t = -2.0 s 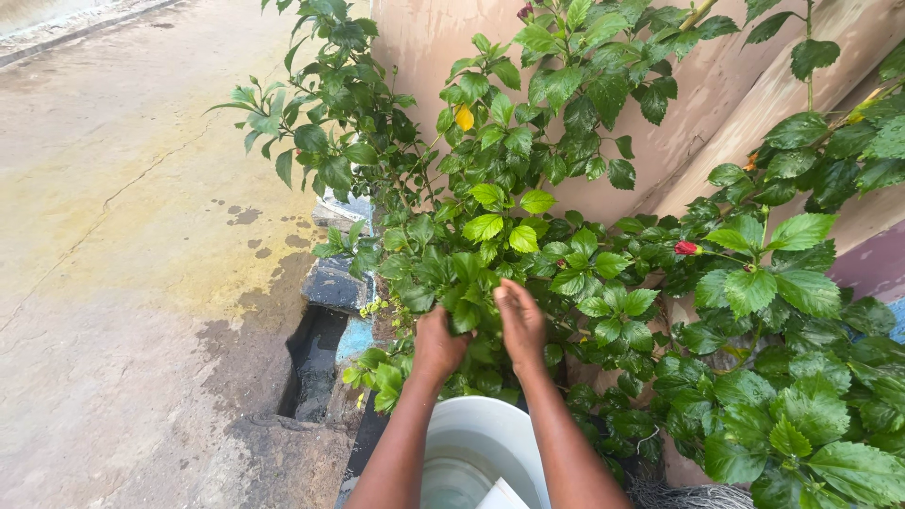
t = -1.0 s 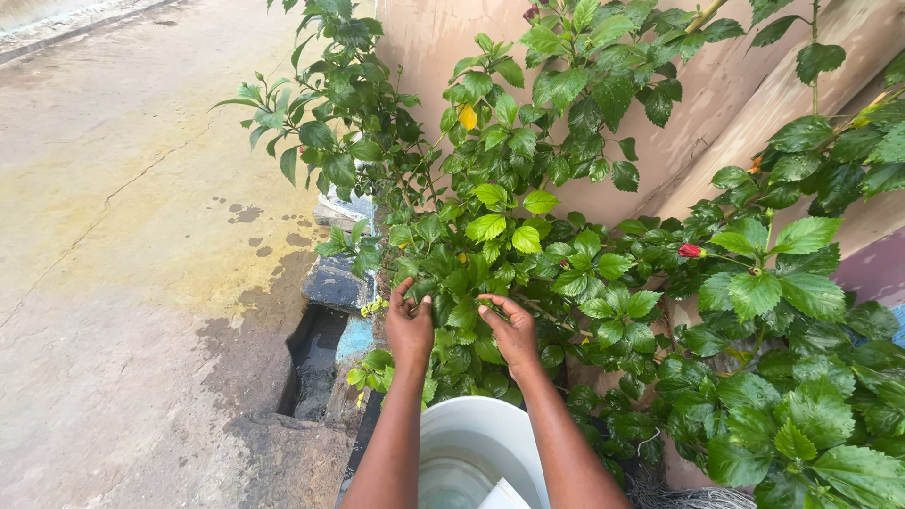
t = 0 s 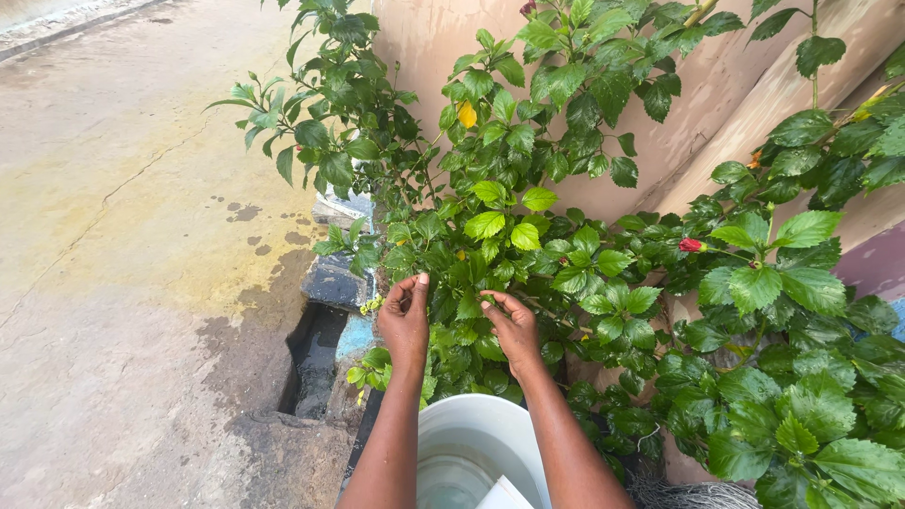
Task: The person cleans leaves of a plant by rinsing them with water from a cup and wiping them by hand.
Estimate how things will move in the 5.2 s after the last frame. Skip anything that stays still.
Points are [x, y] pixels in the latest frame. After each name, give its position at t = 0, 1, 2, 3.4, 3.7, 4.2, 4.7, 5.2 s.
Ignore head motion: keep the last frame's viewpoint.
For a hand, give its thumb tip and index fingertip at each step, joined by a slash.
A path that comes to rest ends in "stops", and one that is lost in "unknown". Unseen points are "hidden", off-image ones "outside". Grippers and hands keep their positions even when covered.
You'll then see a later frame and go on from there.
left hand: [422, 280]/[423, 281] [416, 275]/[399, 265] [417, 277]/[390, 246] [441, 315]/[421, 308] [439, 315]/[427, 308] [442, 304]/[437, 306] [470, 335]/[456, 316] [469, 343]/[451, 314]
right hand: [484, 304]/[481, 292] [483, 304]/[483, 290] [453, 340]/[459, 317] [517, 293]/[523, 275] [496, 310]/[509, 322] [488, 324]/[487, 323] [502, 319]/[498, 314] [498, 327]/[495, 315]

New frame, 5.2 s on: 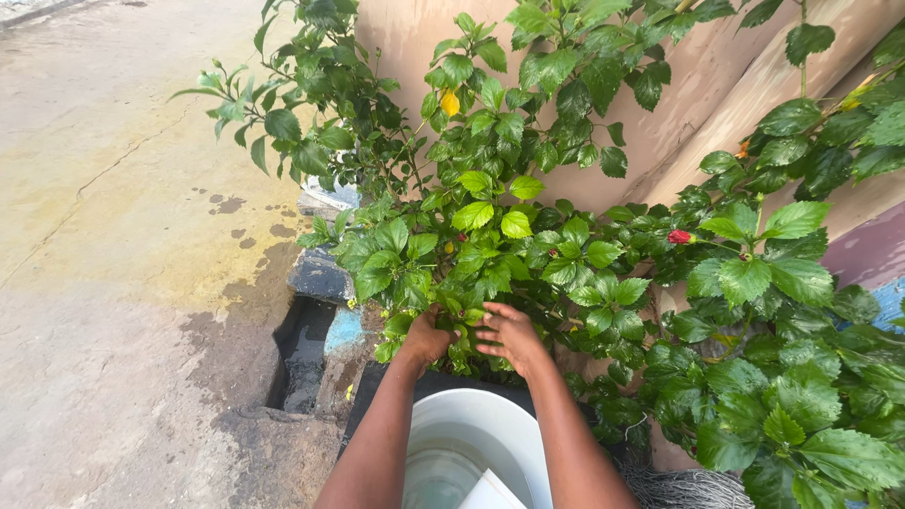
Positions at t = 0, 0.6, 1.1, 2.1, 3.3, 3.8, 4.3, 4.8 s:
white plastic cup: [491, 496] [491, 496] [491, 496] [491, 496] [491, 496] [491, 496] outside outside
left hand: [459, 336]/[440, 307] [461, 330]/[453, 316] [459, 333]/[441, 311] [449, 319]/[439, 315] [449, 320]/[439, 314] [455, 304]/[438, 306] [459, 298]/[431, 295] [474, 405]/[476, 403]
right hand: [488, 319]/[484, 307] [450, 437]/[450, 450] [482, 275]/[466, 281] [441, 450]/[449, 450] [548, 283]/[535, 291] [447, 476]/[498, 484] outside/[477, 467] [480, 465]/[479, 449]

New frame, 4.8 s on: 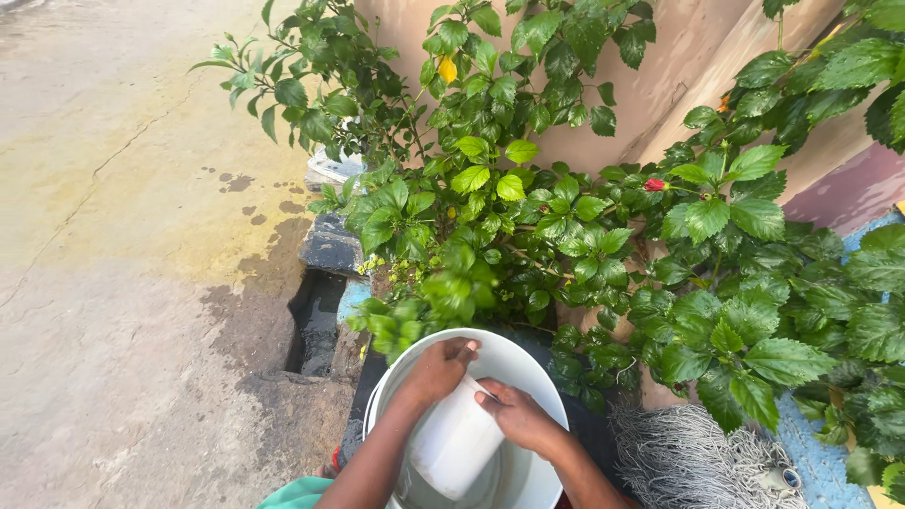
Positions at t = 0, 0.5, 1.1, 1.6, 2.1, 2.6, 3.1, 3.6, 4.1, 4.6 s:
white plastic cup: [457, 437] [484, 452] [495, 445] [494, 423] [478, 417] [519, 238] [531, 176] [556, 199] [573, 249] [576, 231]
left hand: [472, 347]/[474, 347] [458, 409]/[452, 398] [482, 371]/[484, 327] [451, 352]/[445, 316] [441, 344]/[439, 313] [385, 331]/[372, 291] [387, 323]/[377, 294] [386, 325]/[378, 296] stops
right hand: [478, 397]/[477, 386] [493, 393]/[495, 390] [500, 396]/[498, 412] [511, 392]/[516, 402] [507, 415]/[517, 426] [545, 260]/[561, 254] [607, 188]/[623, 217] [602, 196]/[630, 218] [597, 224]/[621, 222] [595, 204]/[617, 208]

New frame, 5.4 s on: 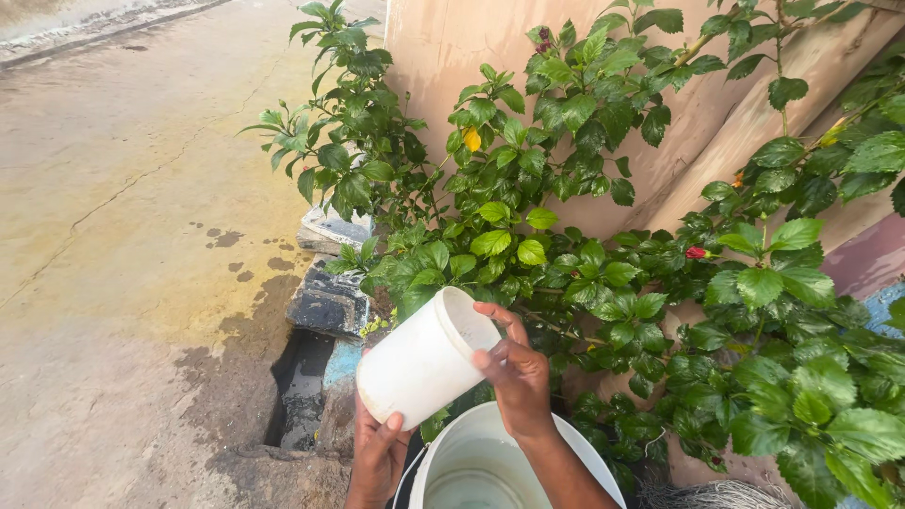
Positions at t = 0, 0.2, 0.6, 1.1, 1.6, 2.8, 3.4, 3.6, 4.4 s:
white plastic cup: [426, 359] [434, 363] [498, 301] [513, 280] [487, 279] [510, 291] [467, 274] [475, 276] [529, 301]
left hand: [397, 415]/[370, 357] [407, 417]/[371, 357] [471, 335]/[421, 291] [476, 296]/[468, 275] [443, 298]/[443, 280] [497, 309]/[447, 273] [416, 302]/[437, 286] [428, 302]/[442, 287] [513, 319]/[467, 274]
right hand: [477, 358]/[486, 375] [545, 312]/[514, 324] [553, 282]/[536, 270] [574, 265]/[553, 264] [578, 255]/[565, 240] [547, 281]/[535, 269] [636, 203]/[623, 207] [653, 212]/[647, 204] [566, 291]/[551, 281]

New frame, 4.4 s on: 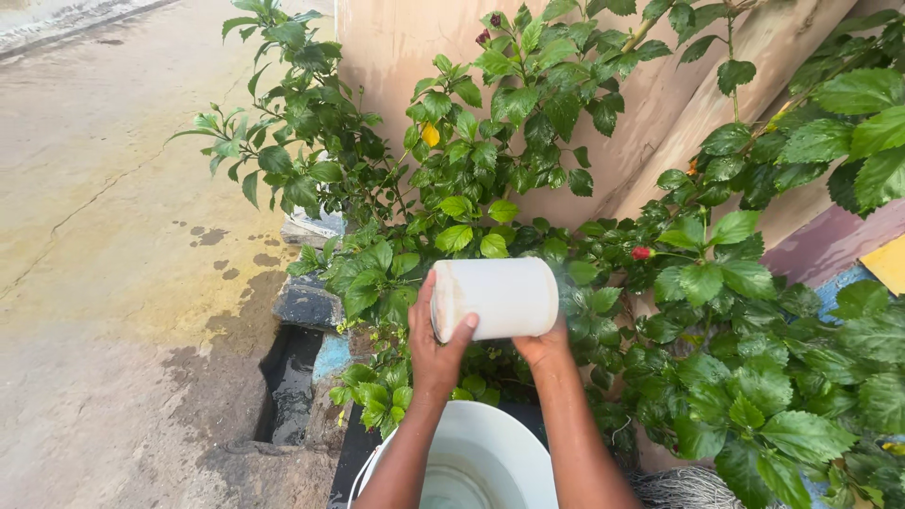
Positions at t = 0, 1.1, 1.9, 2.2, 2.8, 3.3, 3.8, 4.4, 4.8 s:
white plastic cup: [493, 298] [429, 280] [455, 282] [431, 276] [503, 445] outside [471, 479] [498, 297] [474, 294]
left hand: [476, 318]/[430, 273] [385, 315]/[375, 289] [421, 315]/[383, 277] [393, 314]/[361, 283] [354, 308]/[404, 273] [405, 303]/[443, 285] [409, 299]/[445, 282] [405, 300]/[442, 286] [427, 300]/[456, 300]
right hand: [540, 285]/[525, 275] [534, 252]/[521, 252] [528, 265]/[509, 257] [570, 234]/[563, 233] [520, 432]/[516, 407] [440, 497]/[450, 457] [473, 492]/[489, 469] [506, 309]/[522, 311] [496, 309]/[504, 311]

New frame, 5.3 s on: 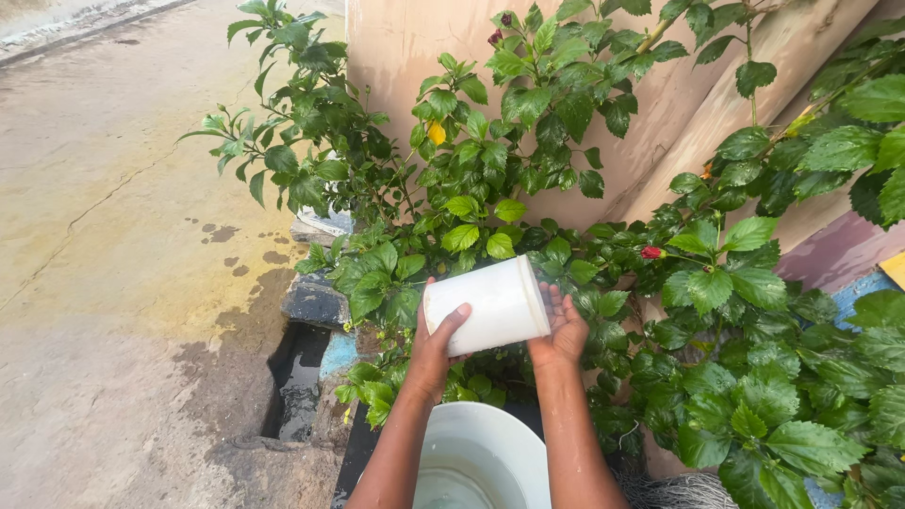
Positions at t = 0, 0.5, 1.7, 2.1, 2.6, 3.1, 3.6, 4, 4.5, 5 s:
white plastic cup: [485, 305] [485, 307] [449, 284] [458, 287] [481, 305] [439, 285] [405, 280] [441, 286] [466, 300] [442, 284]
left hand: [463, 308]/[428, 281] [473, 314]/[425, 274] [404, 294]/[431, 291] [418, 298]/[439, 296] [461, 310]/[422, 276] [392, 304]/[414, 294] [363, 306]/[382, 295] [410, 302]/[400, 288] [441, 309]/[427, 291] [398, 301]/[416, 295]
right hand: [570, 296]/[555, 290] [553, 298]/[543, 293] [552, 252]/[539, 250] [543, 288]/[518, 286] [548, 292]/[530, 281] [603, 233]/[583, 237] [516, 261]/[515, 249] [533, 276]/[511, 273] [528, 288]/[512, 279] [609, 216]/[601, 216]

